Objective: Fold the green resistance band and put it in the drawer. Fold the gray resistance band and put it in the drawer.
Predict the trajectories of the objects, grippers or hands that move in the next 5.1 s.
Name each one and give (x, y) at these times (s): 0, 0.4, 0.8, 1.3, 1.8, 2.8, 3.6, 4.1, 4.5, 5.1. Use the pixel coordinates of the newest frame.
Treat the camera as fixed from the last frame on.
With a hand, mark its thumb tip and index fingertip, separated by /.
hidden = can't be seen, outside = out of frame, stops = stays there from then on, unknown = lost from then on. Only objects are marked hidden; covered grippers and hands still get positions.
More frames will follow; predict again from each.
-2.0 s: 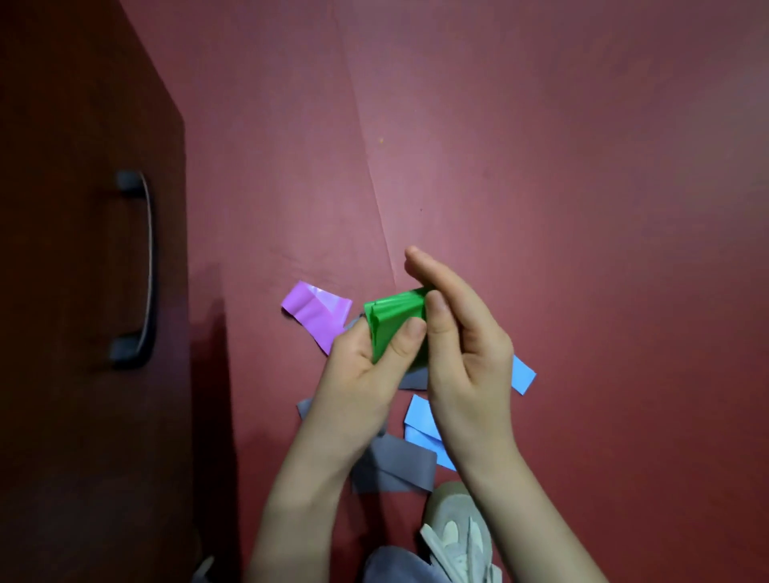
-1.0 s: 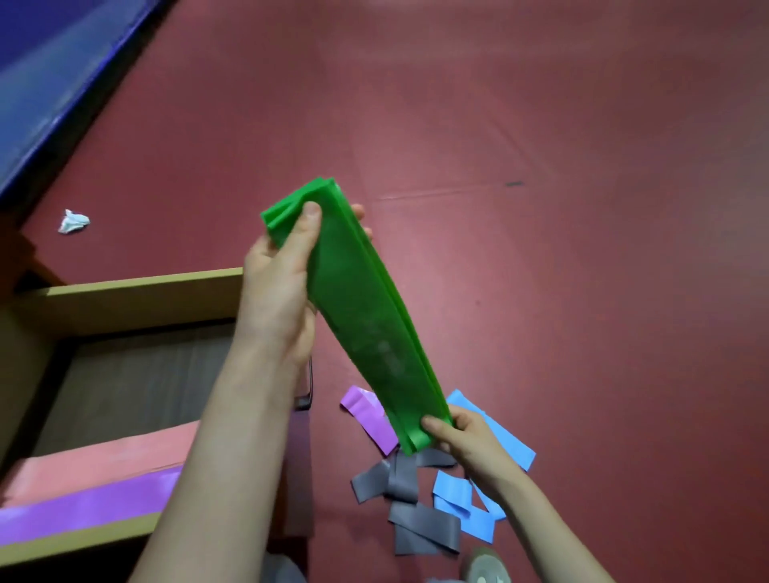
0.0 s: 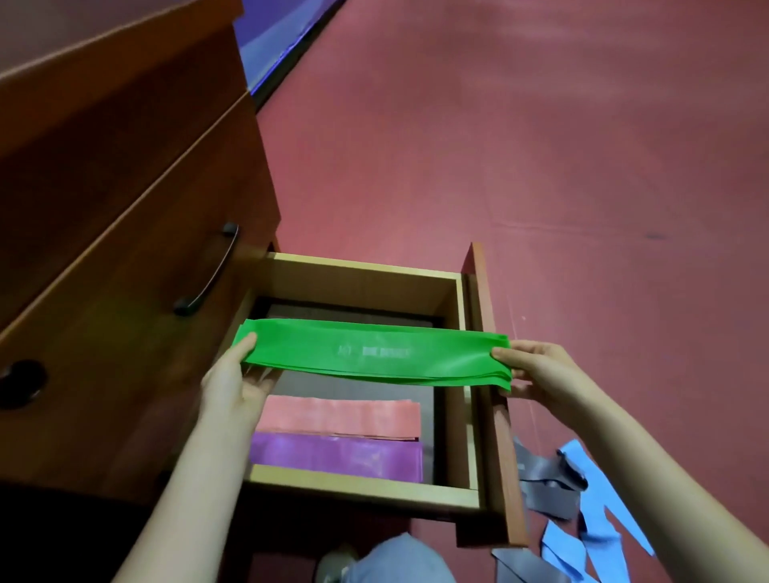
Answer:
green resistance band stack: (375, 353) (337, 356) (334, 371) (334, 380) (338, 378) (502, 390) hidden hidden hidden hidden
gray resistance band: (507, 518) (507, 518) (507, 518) (507, 518) (507, 518) (507, 518) (507, 518) (509, 495) (519, 474) (496, 517)
left hand: (263, 337)/(260, 334) (237, 341)/(239, 344) unknown
right hand: (487, 356)/(480, 355) (425, 345)/(424, 346) (411, 360)/(418, 357) (413, 373)/(418, 370) (405, 350)/(413, 330) (738, 497)/(710, 479) (537, 495)/(533, 497) (526, 487)/(528, 487) (545, 471)/(539, 472) (489, 548)/(480, 512)

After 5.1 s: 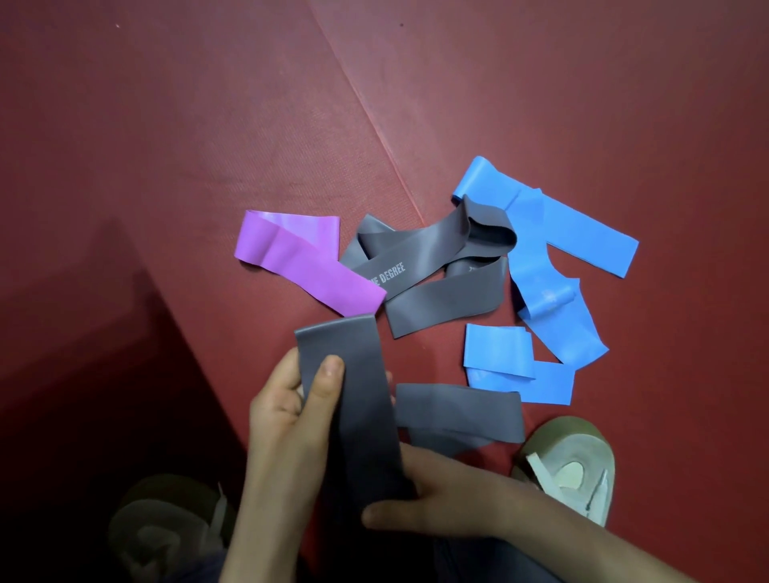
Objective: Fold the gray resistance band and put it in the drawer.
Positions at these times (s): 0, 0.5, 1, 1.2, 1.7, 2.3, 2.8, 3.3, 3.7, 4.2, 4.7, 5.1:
gray resistance band: (363, 433) (358, 398) (349, 396) (349, 393) (359, 430) hidden hidden hidden hidden hidden hidden hidden
gray resistance band: (460, 416) (460, 416) (433, 431) (412, 421) (374, 386) (383, 388) (359, 383) (352, 379) (347, 385) (342, 370) (353, 377) (347, 378)
gray resistance band: (454, 296) (454, 296) (454, 296) (454, 296) (454, 296) (454, 296) (454, 296) (454, 296) (454, 296) (474, 279) (441, 304) (387, 347)
left hand: (360, 356)/(361, 352) (327, 334)/(356, 331) (316, 339)/(346, 333) (326, 334)/(352, 334) (333, 341)/(361, 333) (364, 328)/(384, 318) (317, 313)/(337, 299) (301, 312)/(320, 298) (302, 319)/(320, 303) (322, 316)/(336, 302) (327, 325)/(346, 309) (334, 324)/(348, 309)
right hand: (365, 501)/(333, 435) (421, 420)/(387, 394) (416, 398)/(420, 402) (395, 392)/(418, 387) (365, 337)/(390, 332) (368, 353)/(376, 307) (402, 397)/(387, 362) (390, 414)/(396, 410) (385, 452)/(391, 449) (423, 324)/(421, 315) (434, 314)/(437, 301) (392, 358)/(379, 328)

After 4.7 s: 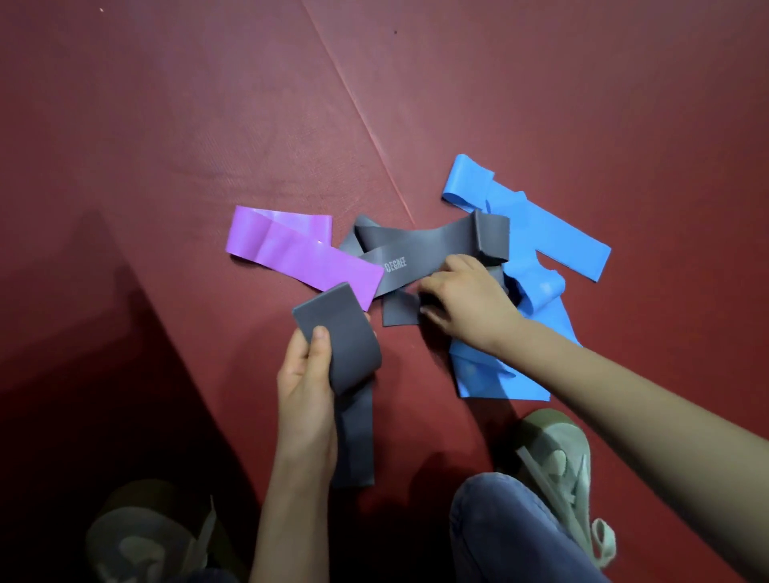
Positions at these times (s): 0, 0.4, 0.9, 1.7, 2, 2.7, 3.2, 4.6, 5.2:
gray resistance band: (430, 304) (372, 344) (337, 355) (334, 347) (352, 384) (346, 356) (345, 360) hidden hidden
gray resistance band: (423, 252) (423, 252) (423, 252) (423, 252) (423, 252) (427, 255) (414, 255) (321, 329) (326, 335)
left hand: (324, 321)/(344, 306) (331, 321)/(347, 305) (317, 321)/(343, 308) (290, 310)/(303, 301) (288, 311)/(301, 294) (319, 320)/(332, 304) (322, 318)/(338, 307) (347, 320)/(348, 297) (341, 320)/(351, 294)
right hand: (424, 313)/(427, 301) (393, 353)/(381, 323) (352, 342)/(348, 297) (391, 371)/(390, 364) (362, 422)/(350, 402) (478, 250)/(502, 231) (454, 250)/(450, 247) (349, 277)/(335, 242) (361, 277)/(349, 244)

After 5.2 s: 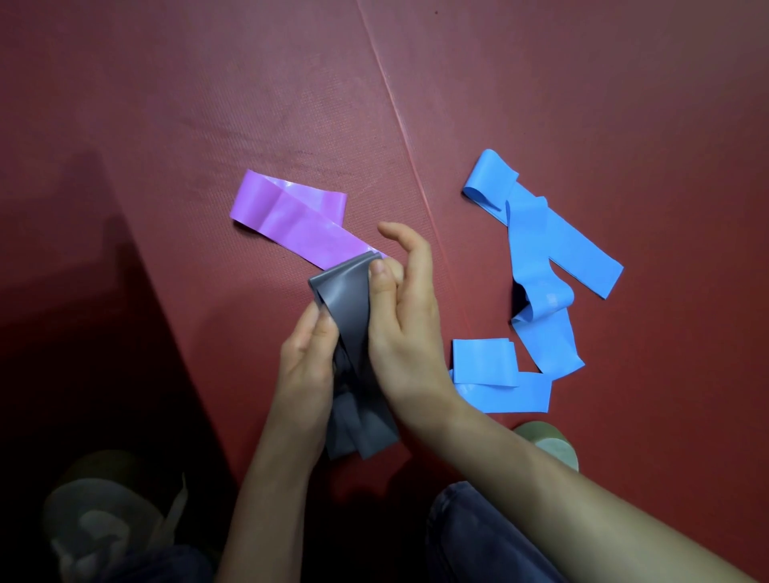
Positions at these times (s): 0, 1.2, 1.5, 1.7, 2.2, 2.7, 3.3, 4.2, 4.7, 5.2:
gray resistance band: (348, 313) (349, 333) (347, 336) (351, 352) (346, 344) (508, 307) hidden hidden hidden hidden
left hand: (347, 303)/(363, 278) (291, 292)/(308, 273) (289, 290)/(305, 268) (294, 292)/(310, 272) (314, 298)/(328, 282) (573, 261)/(582, 217) unknown
right hand: (376, 260)/(367, 224) (382, 374)/(376, 336) (392, 377)/(402, 378) (379, 408)/(401, 409) (366, 373)/(385, 355) (438, 378)/(411, 317) unknown

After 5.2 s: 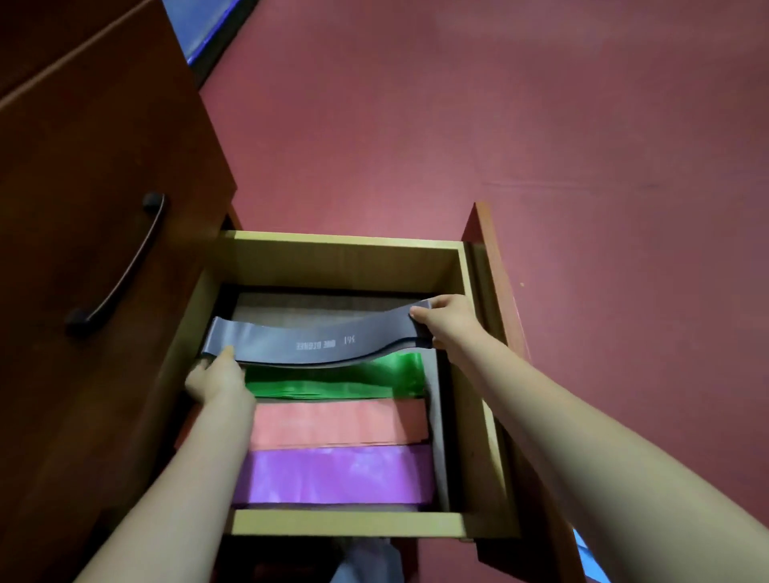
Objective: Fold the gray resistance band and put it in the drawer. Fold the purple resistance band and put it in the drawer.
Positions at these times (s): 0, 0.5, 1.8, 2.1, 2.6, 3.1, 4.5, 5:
purple resistance band: (513, 406) (513, 406) (513, 406) (513, 406) (513, 406) (513, 406) (550, 438) (567, 447)
left hand: (234, 347)/(224, 348) (227, 339)/(222, 361) (324, 290)/(329, 280) (634, 297)/(658, 286) (616, 404)/(632, 397) (522, 420)/(538, 420) (569, 444)/(576, 457) (582, 425)/(592, 427)
right hand: (408, 309)/(414, 313) (392, 313)/(402, 313) (409, 280)/(404, 268) (631, 309)/(640, 296) (686, 437)/(684, 427) (542, 423)/(533, 416) (548, 470)/(544, 459) (564, 447)/(557, 450)

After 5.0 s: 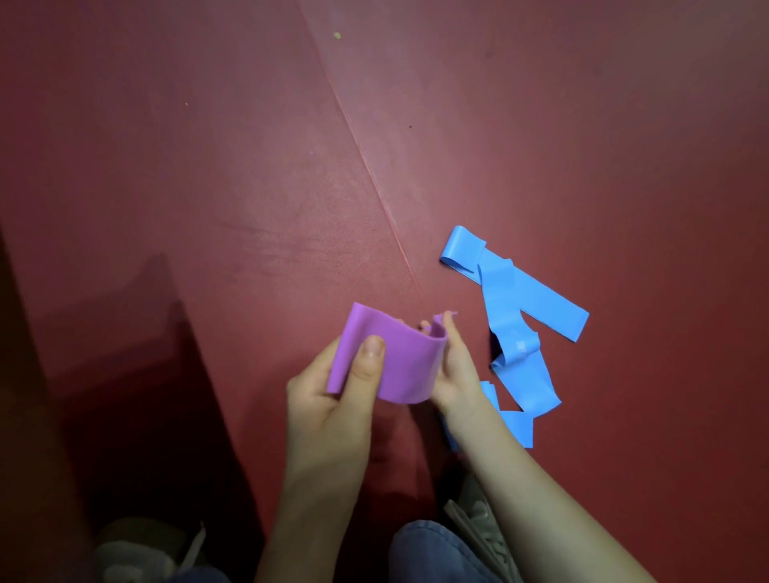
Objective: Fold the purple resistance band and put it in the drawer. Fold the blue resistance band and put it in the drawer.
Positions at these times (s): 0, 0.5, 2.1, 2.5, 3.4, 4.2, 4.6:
purple resistance band: (402, 361) (686, 420) hidden hidden hidden hidden hidden
left hand: (395, 344)/(417, 341) (386, 339)/(425, 360) unknown
right hand: (433, 313)/(422, 323) (614, 321)/(632, 309) unknown

